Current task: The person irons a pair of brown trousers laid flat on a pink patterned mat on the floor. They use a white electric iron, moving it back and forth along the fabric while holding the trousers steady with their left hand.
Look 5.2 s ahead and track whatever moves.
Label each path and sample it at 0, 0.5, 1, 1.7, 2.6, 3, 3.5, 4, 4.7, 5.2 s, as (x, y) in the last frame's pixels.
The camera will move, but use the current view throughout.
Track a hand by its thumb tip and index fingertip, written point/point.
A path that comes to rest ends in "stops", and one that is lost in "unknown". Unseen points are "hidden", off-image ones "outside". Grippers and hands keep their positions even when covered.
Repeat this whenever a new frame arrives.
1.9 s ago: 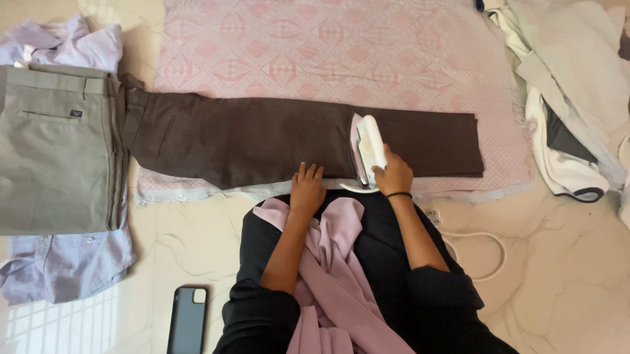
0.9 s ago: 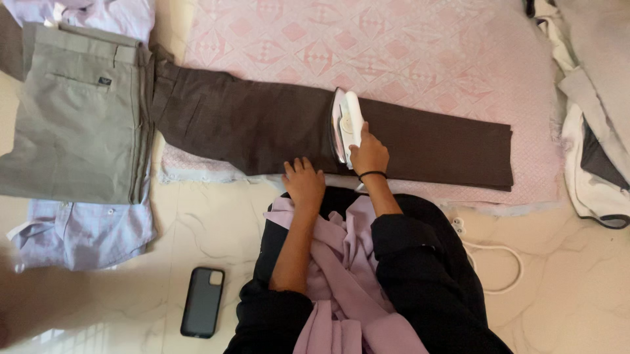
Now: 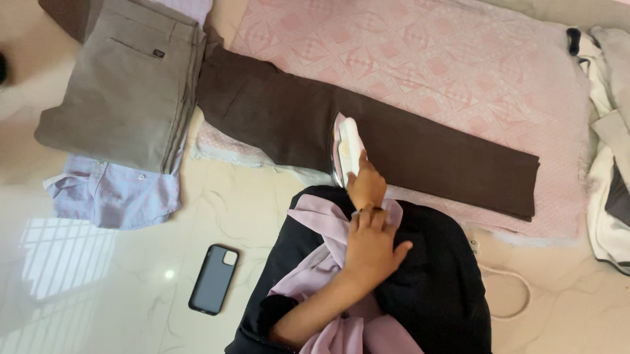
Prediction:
white electric iron: (346, 149) (340, 105) (337, 140) (359, 124) (431, 176) (456, 170) (529, 203) (532, 218) (502, 218) (447, 192)
left hand: (409, 245)/(391, 226) (429, 283)/(410, 273) outside/(500, 346) (401, 327)/(406, 321) (375, 204)/(371, 185) (373, 209)/(366, 192) (354, 190)/(317, 182) (309, 175)/(281, 184) (300, 174)/(275, 182) (317, 180)/(290, 193)
right hand: (349, 174)/(364, 150) (349, 119)/(359, 96) (339, 162)/(356, 138) (362, 143)/(379, 120) (432, 196)/(454, 178) (457, 190)/(481, 175) (527, 220)/(557, 210) (531, 239)/(560, 227) (501, 240)/(527, 225) (438, 211)/(467, 199)

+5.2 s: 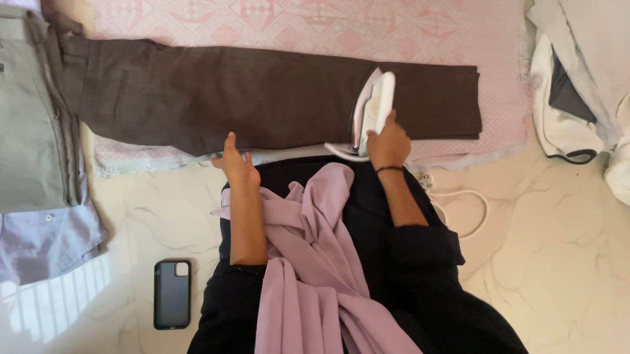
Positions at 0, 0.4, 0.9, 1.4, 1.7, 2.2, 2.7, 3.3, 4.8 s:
white electric iron: (374, 111) (344, 83) (290, 97) (275, 126) (254, 82) (237, 133) (231, 100) (270, 91) (346, 81)
left hand: (233, 137)/(214, 159) (260, 143)/(232, 127) (264, 152)/(247, 131) (263, 154)/(248, 134) (265, 149)/(249, 132) (237, 168)/(218, 149) (220, 151)/(212, 145) (279, 165)/(273, 142) (295, 159)/(300, 139)
right hand: (370, 134)/(395, 113) (345, 104)/(366, 77) (302, 119)/(312, 90) (286, 156)/(294, 125) (268, 103)/(273, 71) (263, 153)/(256, 121) (246, 123)/(249, 91) (282, 111)/(292, 81) (349, 102)/(362, 65)

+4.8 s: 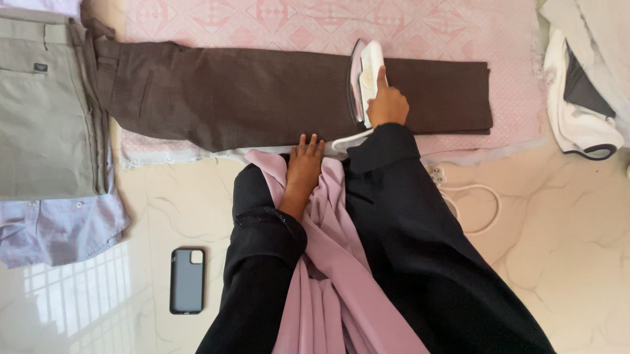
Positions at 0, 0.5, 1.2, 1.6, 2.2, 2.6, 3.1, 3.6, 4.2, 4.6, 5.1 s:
white electric iron: (367, 83) (401, 93) (459, 92) (446, 135) (422, 106) (354, 87) (312, 98) (264, 120) (263, 135) (254, 82) (304, 125)
left hand: (316, 158)/(321, 139) (313, 160)/(325, 140) (318, 155)/(316, 134) (322, 160)/(317, 137) (325, 158)/(313, 139) (319, 155)/(306, 137) (304, 156)/(289, 138) (270, 156)/(251, 143) (267, 157)/(253, 144) (266, 154)/(256, 148) (304, 153)/(295, 139)
right hand: (369, 102)/(383, 67) (399, 113)/(417, 81) (456, 108)/(482, 80) (445, 157)/(470, 130) (417, 126)/(444, 93) (353, 107)/(369, 68) (328, 117)/(323, 80) (289, 140)/(274, 106) (292, 156)/(273, 127) (269, 99)/(263, 64) (317, 164)/(322, 123)

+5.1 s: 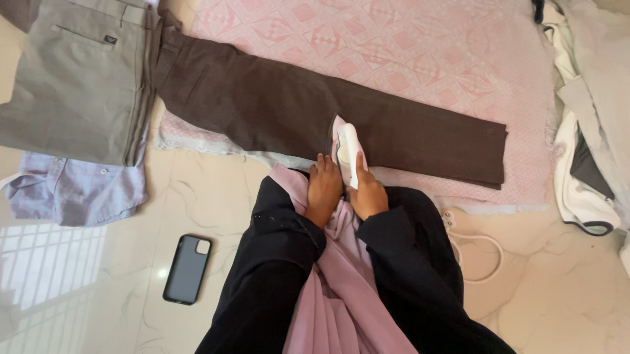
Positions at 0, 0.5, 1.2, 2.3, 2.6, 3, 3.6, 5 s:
white electric iron: (345, 150) (363, 119) (432, 137) (462, 143) (429, 136) (391, 119) (340, 125) (334, 141)
black phone case: (187, 269) (187, 269) (187, 269) (187, 269) (187, 269) (187, 269) (187, 269) (175, 284)
left hand: (337, 176)/(331, 162) (340, 177)/(336, 157) (337, 182)/(333, 158) (339, 184)/(339, 161) (340, 185)/(337, 164) (338, 180)/(337, 163) (334, 177)/(332, 161) (219, 238)/(193, 220)
right hand: (349, 189)/(363, 152) (357, 148)/(378, 112) (423, 162)/(454, 134) (455, 166)/(486, 140) (413, 152)/(450, 133) (380, 141)/(409, 112) (349, 152)/(357, 116) (352, 163)/(358, 136)

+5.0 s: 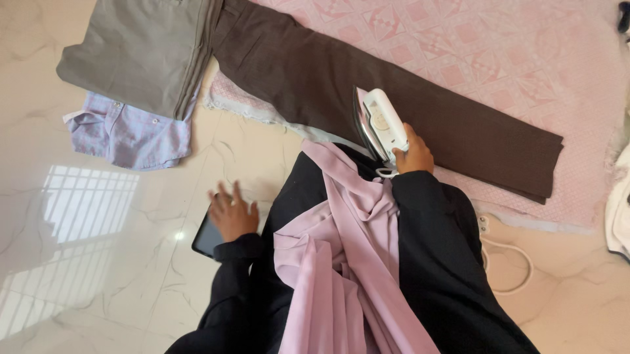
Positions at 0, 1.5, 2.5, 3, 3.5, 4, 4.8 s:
white electric iron: (380, 125) (387, 117) (388, 117) (390, 114) (406, 122) (435, 103) (469, 113)
black phone case: (207, 237) hidden hidden (252, 187) stops
left hand: (255, 201)/(234, 178) (254, 193)/(194, 224) (362, 349)/outside (392, 133)/(385, 106) (376, 163)/(377, 138) (377, 163)/(379, 137) (386, 146)/(384, 128)
right hand: (395, 149)/(406, 122) (401, 143)/(415, 116) (401, 144)/(415, 117) (401, 139)/(415, 112) (404, 152)/(429, 129) (424, 131)/(455, 113) (461, 141)/(490, 115)

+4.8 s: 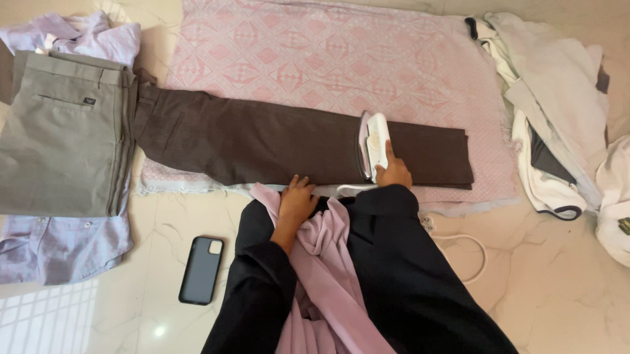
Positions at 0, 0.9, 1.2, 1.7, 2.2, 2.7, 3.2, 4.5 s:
white electric iron: (374, 146) (442, 176) (441, 161) (359, 148) (310, 164) (302, 186) (280, 149) (311, 172)
black phone case: (202, 269) (181, 321) (156, 348) stops
left hand: (316, 194)/(309, 179) (228, 274)/(225, 265) (281, 200)/(277, 188) (146, 301)/(142, 249) (298, 198)/(291, 178) (292, 190)/(288, 182) (280, 197)/(272, 185) (285, 192)/(275, 180)
right hand: (378, 169)/(390, 142) (440, 197)/(462, 172) (433, 180)/(456, 156) (365, 175)/(373, 144) (325, 186)/(327, 155) (328, 196)/(323, 173) (298, 167)/(299, 145) (320, 196)/(334, 171)

